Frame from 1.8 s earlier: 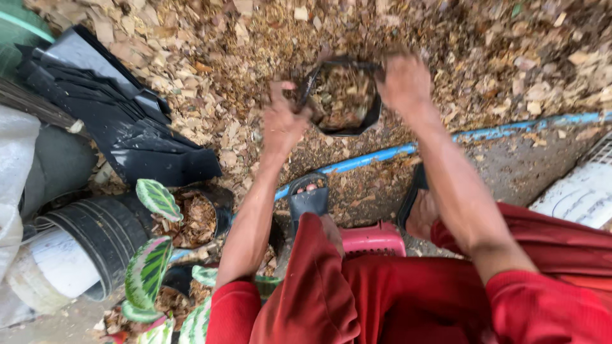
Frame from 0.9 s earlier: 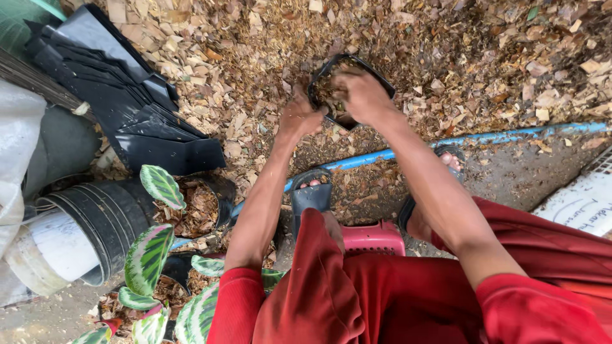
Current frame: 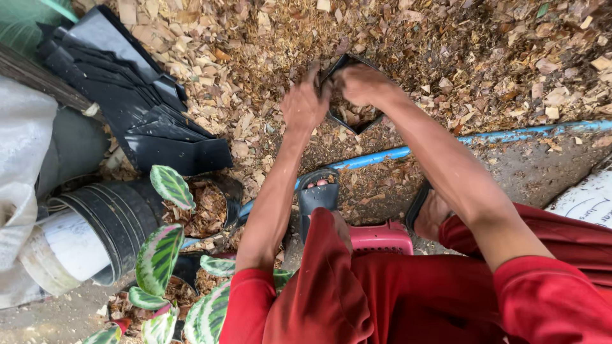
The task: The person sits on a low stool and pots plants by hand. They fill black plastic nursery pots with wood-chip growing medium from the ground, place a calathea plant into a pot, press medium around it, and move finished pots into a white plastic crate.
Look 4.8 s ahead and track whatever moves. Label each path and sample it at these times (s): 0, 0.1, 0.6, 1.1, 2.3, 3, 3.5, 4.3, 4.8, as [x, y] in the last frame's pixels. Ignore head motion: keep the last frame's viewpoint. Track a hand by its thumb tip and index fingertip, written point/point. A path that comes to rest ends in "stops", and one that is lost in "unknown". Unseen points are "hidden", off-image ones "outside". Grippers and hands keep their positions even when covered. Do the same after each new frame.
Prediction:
two-leaf calathea plant: hidden hidden hidden hidden hidden [603, 289] outside [319, 21] [265, 90]
left hand: [326, 83]/[318, 63] [333, 111]/[307, 82] [321, 113]/[306, 90] [314, 94]/[302, 68] [353, 119]/[349, 88] [336, 130]/[332, 100] [350, 141]/[350, 107] [357, 71]/[363, 53] [303, 115]/[305, 101]
right hand: [356, 89]/[349, 92] [369, 85]/[363, 88] [352, 106]/[348, 111] [383, 83]/[410, 77] outside [599, 234]/[605, 246] outside [386, 96]/[380, 65] outside

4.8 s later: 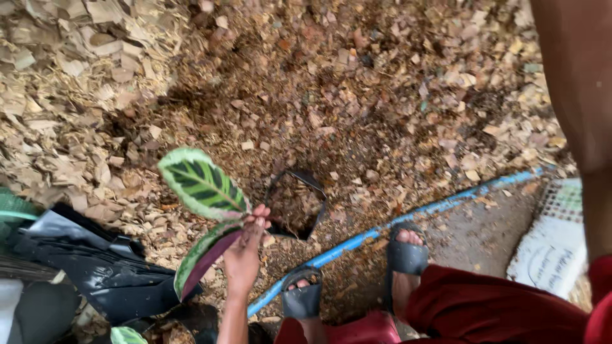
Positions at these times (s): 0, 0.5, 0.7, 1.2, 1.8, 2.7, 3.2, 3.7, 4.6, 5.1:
two-leaf calathea plant: [220, 212] [218, 229] [218, 225] [213, 229] [256, 200] [304, 187] [326, 211] [341, 232] [315, 193] [300, 174]
left hand: [259, 224]/[259, 210] [259, 238]/[260, 226] [261, 231]/[261, 217] [256, 235]/[257, 221] [283, 206]/[285, 201] [290, 204]/[297, 197] [305, 212]/[312, 200] [320, 222]/[323, 207] [301, 207]/[305, 193] [300, 195]/[299, 189]

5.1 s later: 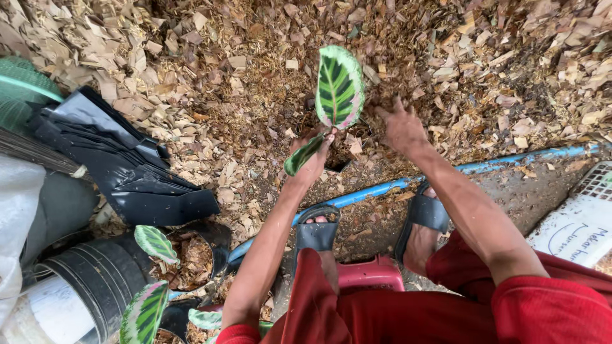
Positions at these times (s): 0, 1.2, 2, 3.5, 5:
left hand: [326, 137]/[325, 131] [319, 136]/[321, 118] [313, 138]/[309, 119] [325, 133]/[329, 125] [322, 126]/[310, 107]
right hand: [390, 128]/[377, 102] [337, 169]/[337, 137] [376, 149]/[411, 110] [353, 128]/[356, 120] [364, 154]/[368, 122]

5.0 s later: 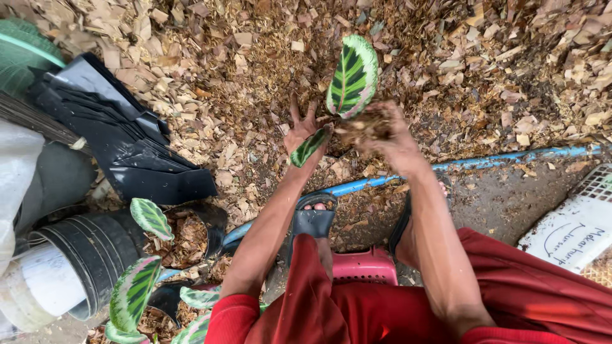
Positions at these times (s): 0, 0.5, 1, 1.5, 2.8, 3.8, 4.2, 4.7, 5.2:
black plastic nursery bag pot: [337, 132] [337, 132] [337, 132] [342, 106] [329, 125] [333, 127] [332, 128] [337, 122] [336, 120]
two-leaf calathea plant: [339, 107] [339, 107] [339, 107] [354, 110] [354, 114] [344, 107] [338, 108] [341, 97] [341, 97]
left hand: [324, 117]/[314, 97] [330, 140]/[322, 116] [299, 131]/[279, 99] [315, 106]/[318, 91] [317, 144]/[312, 157] [329, 141]/[342, 147] [321, 148]/[320, 156] [308, 128]/[311, 120] [323, 121]/[312, 114]
right hand: [365, 146]/[371, 113] [357, 170]/[346, 144] [361, 119]/[376, 93] [347, 94]/[355, 54] [325, 172]/[322, 157] [359, 154]/[345, 146] [357, 134]/[358, 116] [385, 79]/[392, 81] [386, 96]/[389, 41]

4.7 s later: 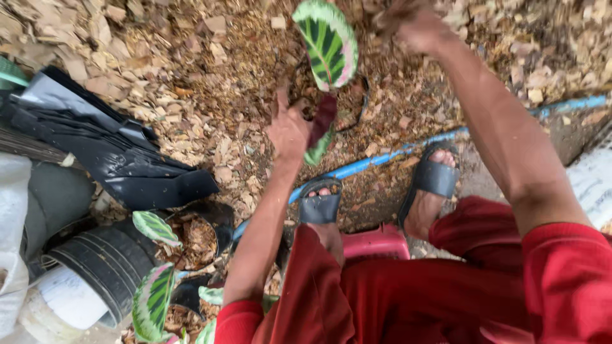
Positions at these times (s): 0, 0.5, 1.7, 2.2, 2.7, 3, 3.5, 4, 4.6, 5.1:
left hand: [303, 108]/[305, 98] [317, 98]/[305, 91] [317, 98]/[308, 78] [310, 89]/[302, 77] [304, 107]/[289, 87] [329, 103]/[304, 80] [319, 96]/[295, 78] [315, 105]/[295, 88] [311, 111]/[296, 97] [315, 129]/[311, 105]
right hand: [380, 42]/[387, 43] [382, 62]/outside [333, 80]/[323, 41] [353, 106]/[355, 101] [377, 118]/[397, 97] [373, 134]/[382, 109] [366, 106]/[374, 70] [336, 121]/[344, 102] [351, 126]/[353, 99] [345, 129]/[342, 105]

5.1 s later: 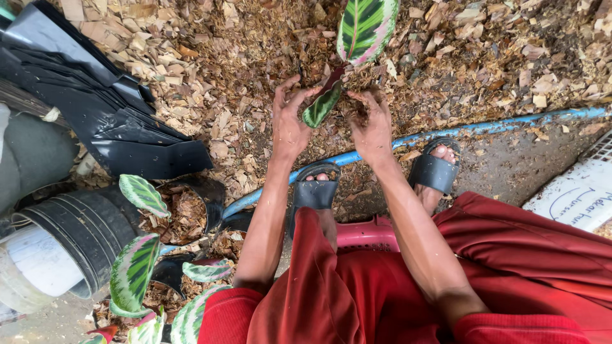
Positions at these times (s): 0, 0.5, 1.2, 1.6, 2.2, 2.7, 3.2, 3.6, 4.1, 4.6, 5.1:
left hand: [318, 116]/[317, 90] [316, 112]/[310, 97] [330, 114]/[324, 94] [345, 119]/[335, 102] [341, 114]/[335, 95] [321, 109]/[322, 86] [335, 96]/[293, 55] [318, 94]/[274, 62] [304, 84]/[291, 60] [313, 63]/[292, 49] [320, 97]/[288, 82]
right hand: [347, 120]/[348, 94] [342, 115]/[346, 93] [355, 117]/[357, 94] [367, 118]/[369, 96] [375, 116]/[377, 94] [372, 109]/[371, 85] [349, 92]/[403, 50] [366, 86]/[403, 45] [361, 57]/[364, 12] [352, 64]/[366, 5] [355, 89]/[390, 51]

